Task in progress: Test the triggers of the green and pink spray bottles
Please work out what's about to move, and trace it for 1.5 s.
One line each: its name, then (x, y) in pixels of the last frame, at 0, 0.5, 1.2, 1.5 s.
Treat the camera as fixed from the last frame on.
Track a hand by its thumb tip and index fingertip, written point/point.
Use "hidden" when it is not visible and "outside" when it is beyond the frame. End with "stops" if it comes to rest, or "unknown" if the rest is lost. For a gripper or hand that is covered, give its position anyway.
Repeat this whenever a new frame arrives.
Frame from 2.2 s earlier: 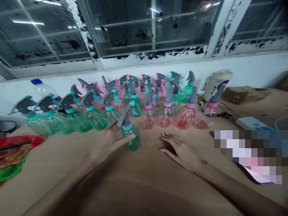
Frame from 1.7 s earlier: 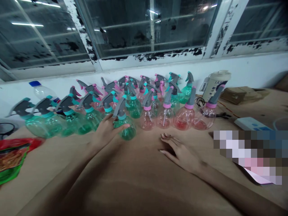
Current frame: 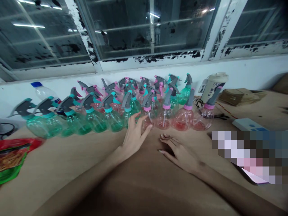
pink spray bottle: (147, 113) (148, 112) (143, 133) (143, 134)
left hand: (150, 127)/(147, 117) (151, 114)/(145, 107) (148, 136)/(138, 127) (150, 136)/(141, 119)

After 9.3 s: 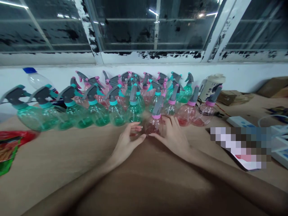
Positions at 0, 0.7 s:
pink spray bottle: (156, 121) (153, 107)
left hand: (144, 135)/(140, 125) (141, 143)/(142, 139)
right hand: (151, 134)/(160, 117) (148, 116)/(158, 104)

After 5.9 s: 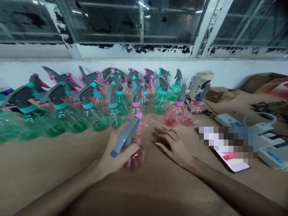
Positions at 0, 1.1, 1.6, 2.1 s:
right hand: (159, 144)/(158, 135) (158, 147)/(156, 138) (158, 147)/(156, 139) (157, 154)/(154, 142)

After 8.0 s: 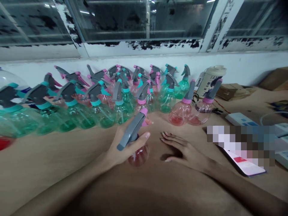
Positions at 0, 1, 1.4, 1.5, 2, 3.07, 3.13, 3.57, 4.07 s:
pink spray bottle: (136, 139) (141, 160) (163, 131) (164, 123) (163, 107) stops
pink spray bottle: (184, 106) (184, 106) (184, 106) (184, 106) (184, 106) (184, 106) (184, 107) (187, 112) (165, 147)
left hand: (148, 132)/(150, 123) (160, 154)/(160, 134) (149, 142)/(147, 127) (146, 139)/(146, 131) (147, 142)/(147, 137) (147, 143)/(148, 137) (147, 142)/(148, 136) (147, 141)/(147, 136) (158, 153)/(154, 126)
right hand: (167, 161)/(162, 139) (135, 191)/(142, 150) (158, 147)/(167, 122) (160, 136)/(172, 114) (159, 119)/(170, 104) unknown

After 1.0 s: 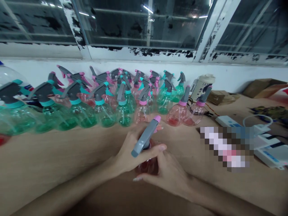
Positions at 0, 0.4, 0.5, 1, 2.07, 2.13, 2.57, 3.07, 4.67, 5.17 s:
pink spray bottle: (147, 150) (164, 128) (164, 121) (163, 108) stops
pink spray bottle: (180, 108) (180, 108) (180, 108) (180, 108) (180, 108) (181, 109) (183, 113) (166, 143) (145, 153) (145, 150)
left hand: (162, 146)/(162, 129) (150, 139)/(148, 125) (147, 137)/(146, 129) (147, 140)/(147, 135) (147, 141)/(148, 135) (147, 140)/(148, 135) (147, 139)/(147, 134) (159, 147)/(156, 123) (155, 143)/(155, 144) (159, 146)/(162, 128)
right hand: (138, 182)/(144, 146) (158, 144)/(166, 121) (160, 134)/(171, 114) (159, 119)/(168, 105) unknown

